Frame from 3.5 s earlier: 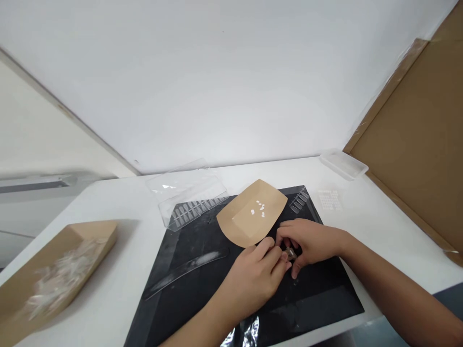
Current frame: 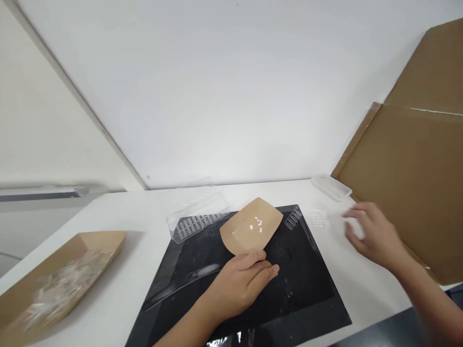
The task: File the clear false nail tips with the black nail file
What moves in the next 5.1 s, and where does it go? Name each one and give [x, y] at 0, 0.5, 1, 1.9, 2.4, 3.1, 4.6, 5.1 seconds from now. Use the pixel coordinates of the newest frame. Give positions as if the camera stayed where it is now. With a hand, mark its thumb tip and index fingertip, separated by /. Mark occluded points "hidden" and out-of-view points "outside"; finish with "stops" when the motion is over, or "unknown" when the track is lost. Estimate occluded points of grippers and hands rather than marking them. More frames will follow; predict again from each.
clear strip of false nail tips: [293, 219] [290, 219] [299, 217] [276, 259] [273, 263] stops
left hand: [272, 272]/[270, 278] [270, 272]/[271, 274] [267, 263]/[273, 259] [269, 266]/[273, 264] [263, 270]/[266, 274] [268, 279]/[269, 276] [266, 282]/[263, 282] [257, 270]/[258, 275]

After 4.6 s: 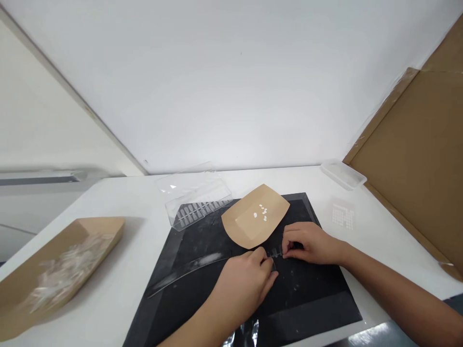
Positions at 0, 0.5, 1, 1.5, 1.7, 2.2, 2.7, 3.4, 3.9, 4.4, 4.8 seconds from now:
left hand: [271, 272]/[268, 272] [261, 259]/[262, 264] [266, 280]/[262, 271] [264, 262]/[259, 268] [262, 256]/[258, 263] [262, 255]/[261, 255] [267, 275]/[258, 270] [261, 258]/[256, 264] [258, 254]/[257, 255] [267, 262]/[270, 248] [272, 259]/[271, 257]
right hand: [285, 255]/[287, 255] [287, 255]/[286, 255] [287, 256]/[287, 255] [287, 256]/[286, 256] [287, 256]/[286, 256] [286, 256]/[286, 255] [286, 256]/[287, 255] [285, 256]/[286, 254] [285, 256]/[286, 254] [285, 258]/[282, 244] [285, 257]/[281, 247]

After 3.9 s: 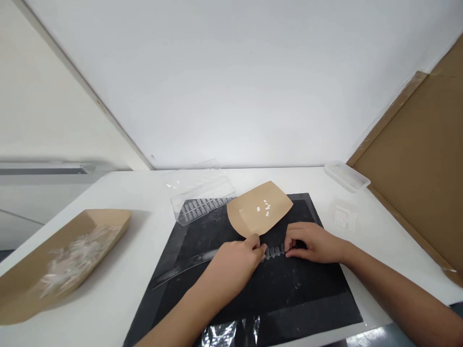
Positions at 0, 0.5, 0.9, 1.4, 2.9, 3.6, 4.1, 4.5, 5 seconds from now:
clear strip of false nail tips: [274, 252] [278, 250] [281, 250] [280, 252] [281, 240] stops
left hand: [260, 251]/[259, 253] [269, 260]/[272, 246] [275, 257]/[273, 255] [275, 254]/[273, 254] [276, 247]/[274, 245] stops
right hand: [287, 255]/[288, 253] [287, 257]/[285, 242] [287, 256]/[284, 245] [289, 253]/[286, 257] [290, 246]/[285, 240] [286, 250]/[280, 233] [288, 248]/[275, 236] [290, 248]/[282, 239] [288, 245]/[283, 247]

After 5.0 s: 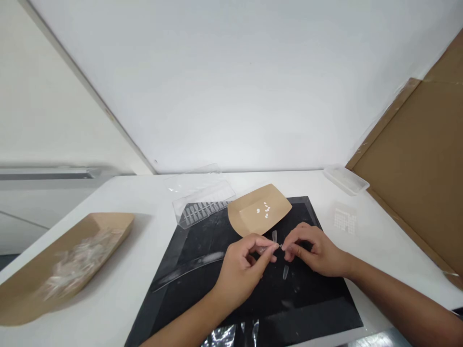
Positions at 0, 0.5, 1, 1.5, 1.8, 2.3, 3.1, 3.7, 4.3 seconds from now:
clear strip of false nail tips: [280, 246] [279, 244] [281, 245] [277, 241] [276, 242] [277, 241] [280, 240] [279, 227] [297, 244]
clear false nail tip: [274, 236] [274, 236] [278, 280] stops
clear false nail tip: hidden hidden hidden hidden [261, 238] [262, 242] [270, 287] stops
clear false nail tip: hidden hidden hidden hidden hidden hidden hidden [267, 236] [274, 268]
left hand: [275, 247]/[275, 249] [274, 246]/[274, 236] [272, 249]/[279, 251] [270, 243]/[269, 238] [272, 242]/[267, 234] [269, 241]/[274, 234] [269, 248]/[279, 240] [268, 246]/[272, 237] [275, 257]/[283, 245]
right hand: [287, 247]/[282, 250] [286, 247]/[280, 243] [286, 248]/[282, 245] [290, 239]/[285, 241] [291, 239]/[284, 241] [291, 239]/[283, 241] [289, 240]/[283, 241] [296, 229]/[286, 226] [300, 229]/[299, 236]

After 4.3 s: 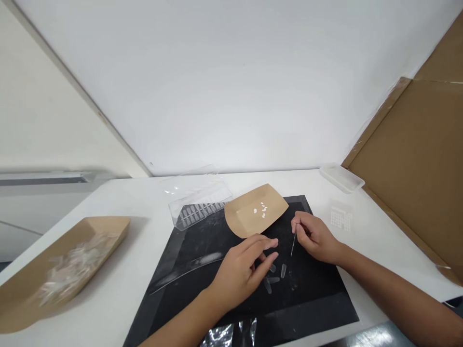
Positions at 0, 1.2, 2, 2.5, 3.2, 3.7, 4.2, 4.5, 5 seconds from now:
clear strip of false nail tips: [294, 242] [277, 265] [298, 224] [295, 226] [305, 215] [265, 190] [253, 205] hidden hidden
left hand: [272, 256]/[280, 244] [283, 269]/[274, 273] [271, 254]/[270, 257] [262, 247]/[263, 248] [253, 239]/[253, 241] [249, 234]/[248, 235] [253, 238]/[254, 242] [248, 231]/[249, 235] [240, 227]/[243, 213]
right hand: [296, 228]/[295, 234] [278, 272]/[279, 264] [291, 226]/[292, 230] [290, 230]/[293, 232] [306, 212]/[305, 220] [263, 191]/[266, 194] [259, 202]/[254, 197] [273, 215]/[270, 214] [282, 279]/[280, 274]

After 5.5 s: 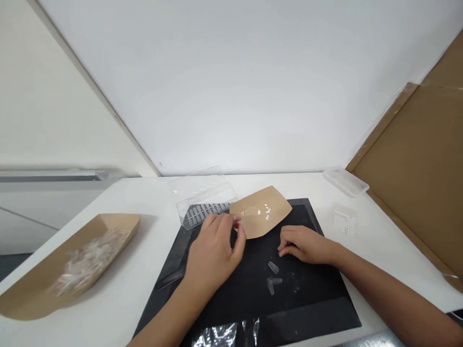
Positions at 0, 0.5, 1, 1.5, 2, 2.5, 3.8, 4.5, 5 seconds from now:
black nail file: [172, 278] [199, 265] [202, 257] [251, 206] [251, 211] [250, 209] [247, 210] [247, 208] [244, 211]
clear false nail tip: [279, 252] [276, 242] [275, 244] [270, 236] [263, 200] [260, 202] [256, 199] [257, 199] [251, 210]
left hand: [239, 227]/[238, 224] [194, 270]/[189, 253] [192, 265]/[186, 276] [248, 216]/[246, 207] [251, 223]/[254, 217] [250, 222]/[255, 218] [249, 220]/[254, 221] [248, 221]/[253, 220] [247, 220]/[251, 225]
right hand: [280, 253]/[283, 254] [278, 246]/[280, 248] [278, 245]/[279, 248] [276, 242]/[278, 243] [266, 202]/[266, 210] [262, 202]/[264, 212] [258, 199]/[263, 209] [257, 200]/[262, 211] [254, 203]/[259, 213]

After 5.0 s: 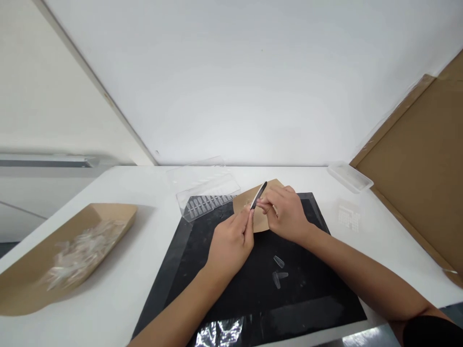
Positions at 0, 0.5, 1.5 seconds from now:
clear false nail tip: [258, 202] [261, 193] [259, 202]

